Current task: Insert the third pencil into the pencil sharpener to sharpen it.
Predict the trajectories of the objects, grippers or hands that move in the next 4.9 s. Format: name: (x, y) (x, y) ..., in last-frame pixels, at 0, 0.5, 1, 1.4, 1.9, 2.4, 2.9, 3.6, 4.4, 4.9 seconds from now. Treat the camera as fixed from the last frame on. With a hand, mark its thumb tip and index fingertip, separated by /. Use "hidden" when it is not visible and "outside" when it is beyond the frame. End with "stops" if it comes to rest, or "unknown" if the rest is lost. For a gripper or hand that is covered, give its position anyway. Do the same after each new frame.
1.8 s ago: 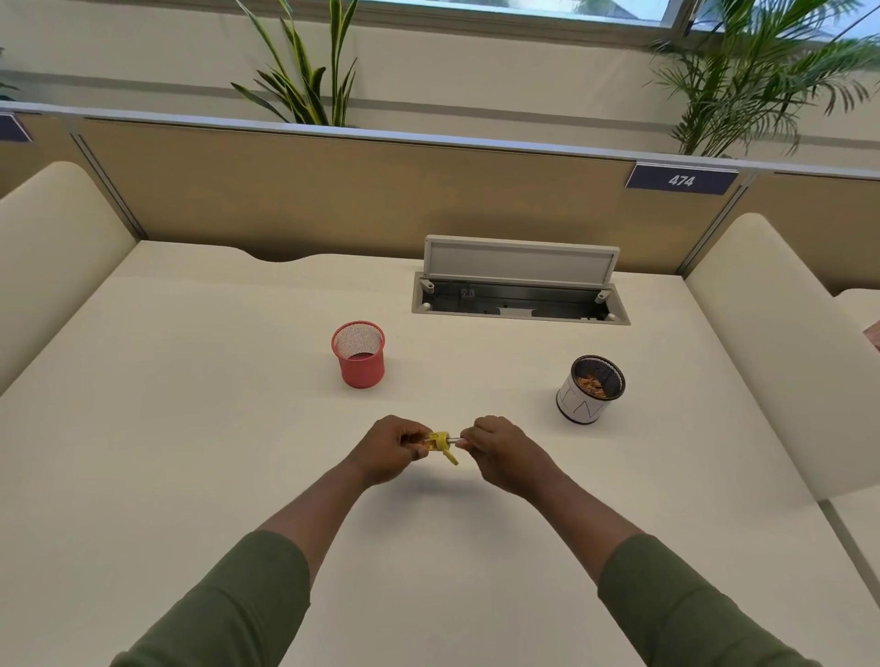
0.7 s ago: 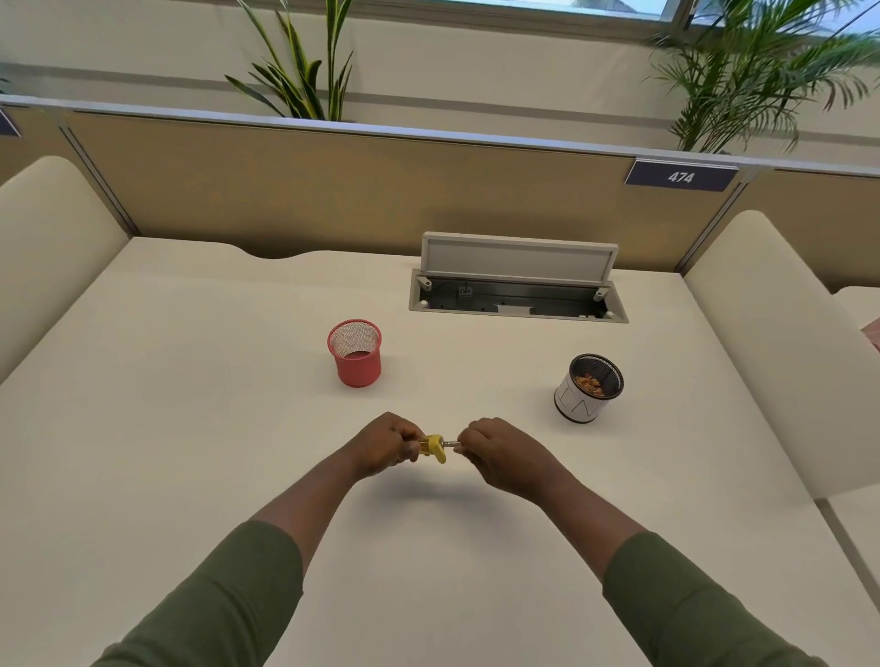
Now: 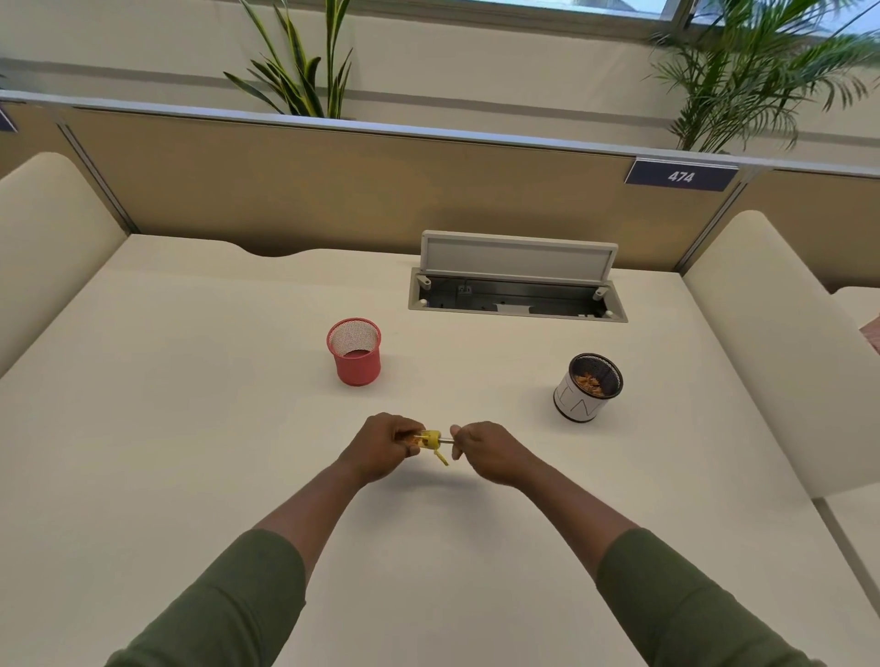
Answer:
left hand: (411, 451)/(425, 439) (414, 451)/(424, 455) (409, 450)/(427, 434) (411, 450)/(421, 450) (411, 447)/(427, 431) (410, 448)/(423, 446) (414, 453)/(413, 464) (409, 447)/(430, 435) (415, 449)/(427, 443) (400, 444)/(429, 429)
right hand: (456, 428)/(457, 457) (458, 433)/(468, 442) (453, 433)/(453, 456) (452, 431)/(460, 433) (454, 423)/(463, 450) (454, 431)/(458, 435) (453, 435)/(460, 440) (455, 437)/(458, 457) (455, 431)/(453, 437) (451, 435)/(449, 449)

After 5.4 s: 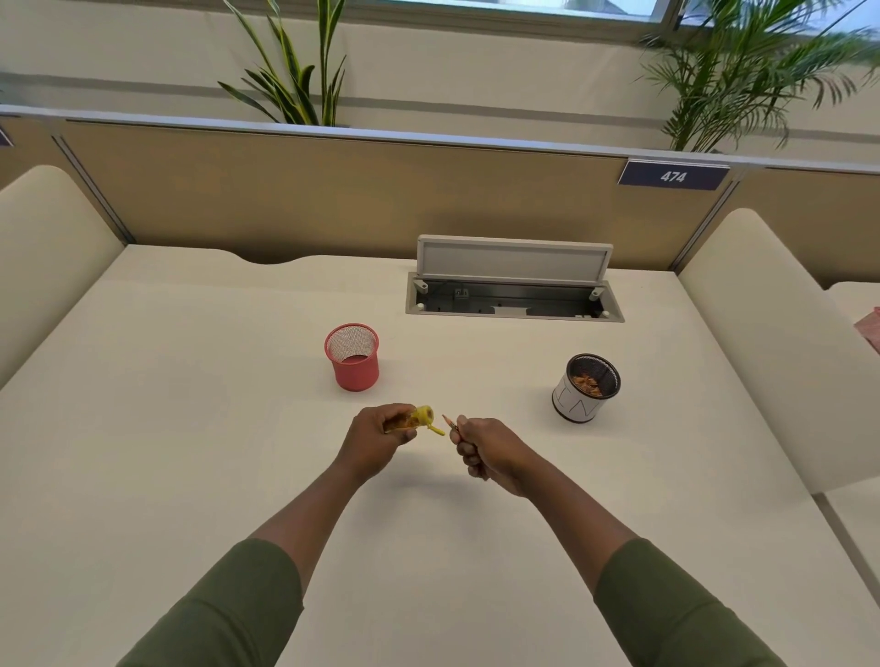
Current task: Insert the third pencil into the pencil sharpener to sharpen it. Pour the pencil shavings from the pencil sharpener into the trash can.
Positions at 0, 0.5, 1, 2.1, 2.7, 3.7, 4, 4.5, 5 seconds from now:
yellow pencil sharpener: (418, 417) (419, 426) (425, 430) (437, 442) (440, 436) (447, 440) stops
short dark pencil: (459, 433) (461, 430) (500, 425) (499, 449) hidden hidden hidden hidden hidden
left hand: (411, 437)/(420, 415) (414, 443)/(422, 431) (416, 446)/(425, 435) (435, 463)/(433, 445) (440, 459)/(440, 442) (450, 461)/(444, 442) (453, 459)/(451, 435) (442, 451)/(454, 439) (430, 452)/(454, 430)
right hand: (458, 416)/(456, 442) (463, 416)/(454, 437) (501, 432)/(496, 430) (511, 451)/(506, 451) (458, 431)/(454, 429) (457, 430)/(453, 424) (453, 430)/(451, 421) (460, 424)/(457, 439) (461, 426)/(462, 443)

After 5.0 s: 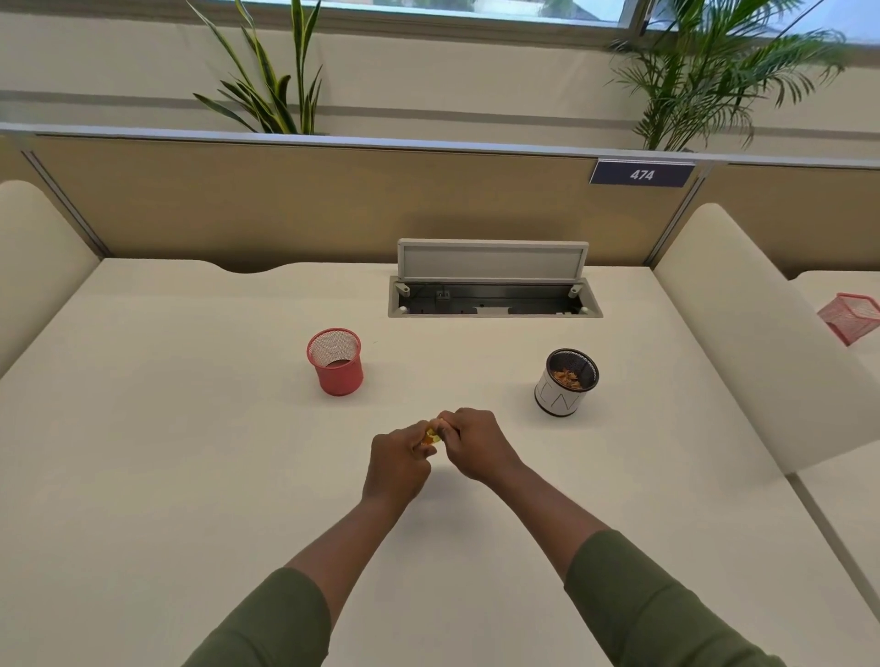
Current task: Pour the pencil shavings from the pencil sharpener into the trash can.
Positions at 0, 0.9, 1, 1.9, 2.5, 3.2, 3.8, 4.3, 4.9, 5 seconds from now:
yellow pencil sharpener: (432, 435) (440, 439) (440, 441) (449, 445) (440, 432) (442, 422) (475, 409) (556, 370) (574, 354) (577, 352)
left hand: (414, 451)/(437, 427) (440, 451)/(436, 437) (443, 453)/(436, 438) (452, 457)/(443, 462) (438, 441)/(428, 445) (434, 441)/(441, 428) (470, 430)/(469, 411) (549, 380)/(553, 362) (570, 358)/(575, 343) (576, 355)/(580, 340)
right hand: (443, 423)/(445, 440) (447, 417)/(451, 433) (447, 416)/(455, 436) (460, 410)/(478, 447) (460, 398)/(473, 437) (464, 405)/(448, 421) (497, 398)/(489, 391) (582, 368)/(579, 357) (596, 367)/(584, 346) (597, 367)/(585, 345)

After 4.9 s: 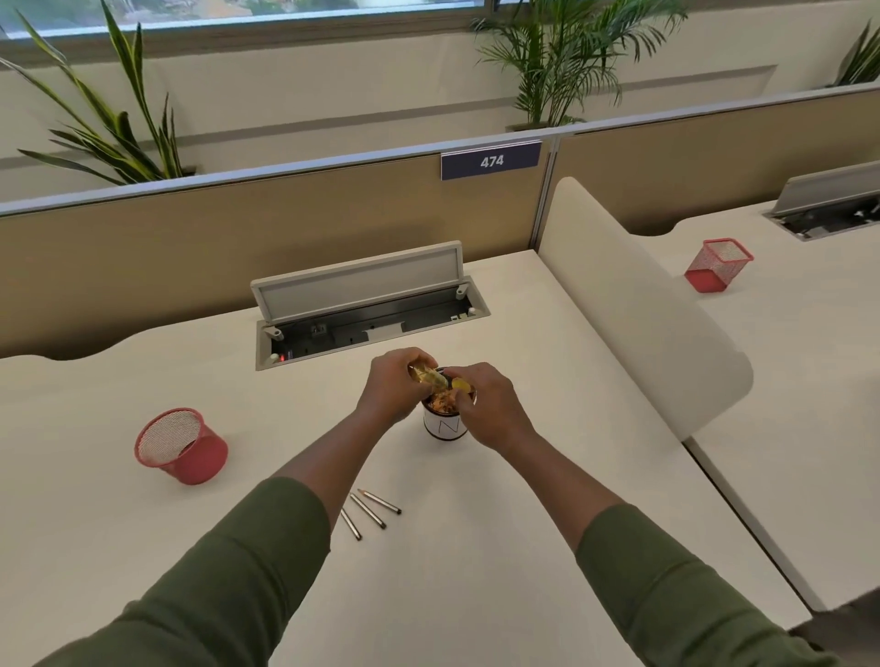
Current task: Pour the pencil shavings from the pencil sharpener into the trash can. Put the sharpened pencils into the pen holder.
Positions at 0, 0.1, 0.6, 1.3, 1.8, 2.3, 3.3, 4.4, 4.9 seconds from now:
yellow pencil sharpener: (436, 380) (439, 377) (446, 373) (451, 376) (446, 376) (433, 381) (339, 447) (277, 494) (249, 509)
left hand: (432, 386)/(434, 368) (437, 381)/(439, 363) (444, 374)/(440, 356) (450, 380)/(448, 343) (438, 378)/(439, 351) (416, 381)/(413, 370) (341, 437)/(338, 433) (303, 493)/(303, 476) (294, 518)/(288, 499)
right hand: (461, 389)/(446, 367) (463, 388)/(448, 365) (463, 399)/(455, 367) (464, 399)/(461, 374) (467, 396)/(464, 378) (471, 395)/(466, 378) (380, 442)/(376, 422) (326, 474)/(322, 459) (281, 493)/(284, 472)

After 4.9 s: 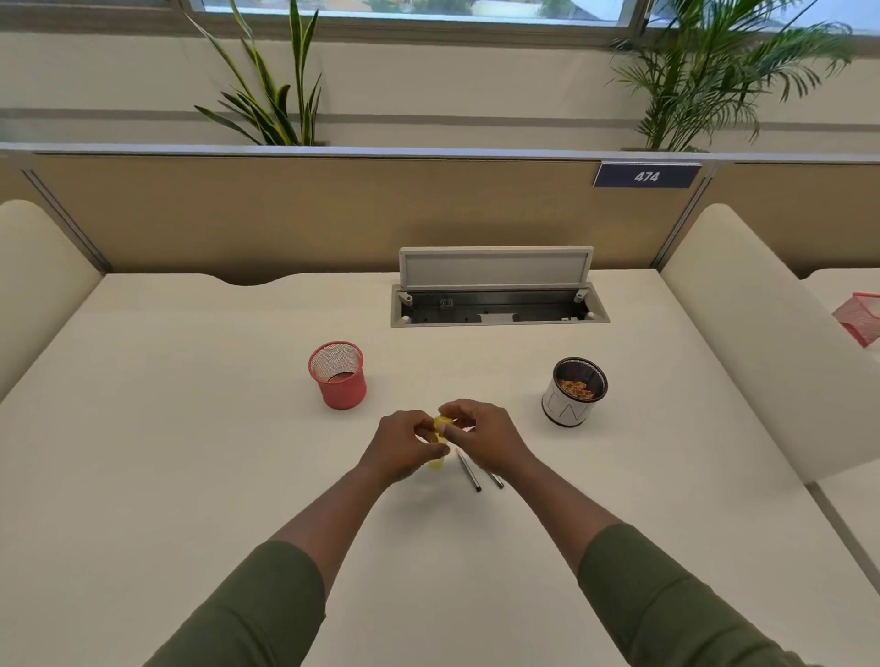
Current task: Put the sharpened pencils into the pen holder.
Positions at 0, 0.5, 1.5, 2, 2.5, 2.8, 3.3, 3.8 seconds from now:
yellow pencil sharpener: (443, 426) (489, 420) (524, 430) (524, 430) (524, 430) (524, 430) hidden hidden
short dark pencil: (495, 479) (495, 479) (495, 479) (495, 461) (491, 459) (452, 446) (364, 365) (346, 360)
pair of short dark pencils: (470, 473) (470, 473) (470, 473) (487, 464) (472, 468) (443, 458) (355, 372) (340, 361)
left hand: (447, 451)/(442, 435) (459, 458)/(456, 443) (454, 467)/(465, 469) (486, 456)/(472, 458) (479, 450)/(467, 454) (445, 433)/(441, 448) (334, 357)/(347, 344) (326, 349)/(332, 348)
right hand: (441, 427)/(441, 412) (490, 433)/(487, 412) (503, 451)/(497, 447) (496, 458)/(504, 465) (494, 448)/(487, 438) (452, 426)/(447, 421) (352, 347)/(351, 335) (340, 342)/(337, 341)

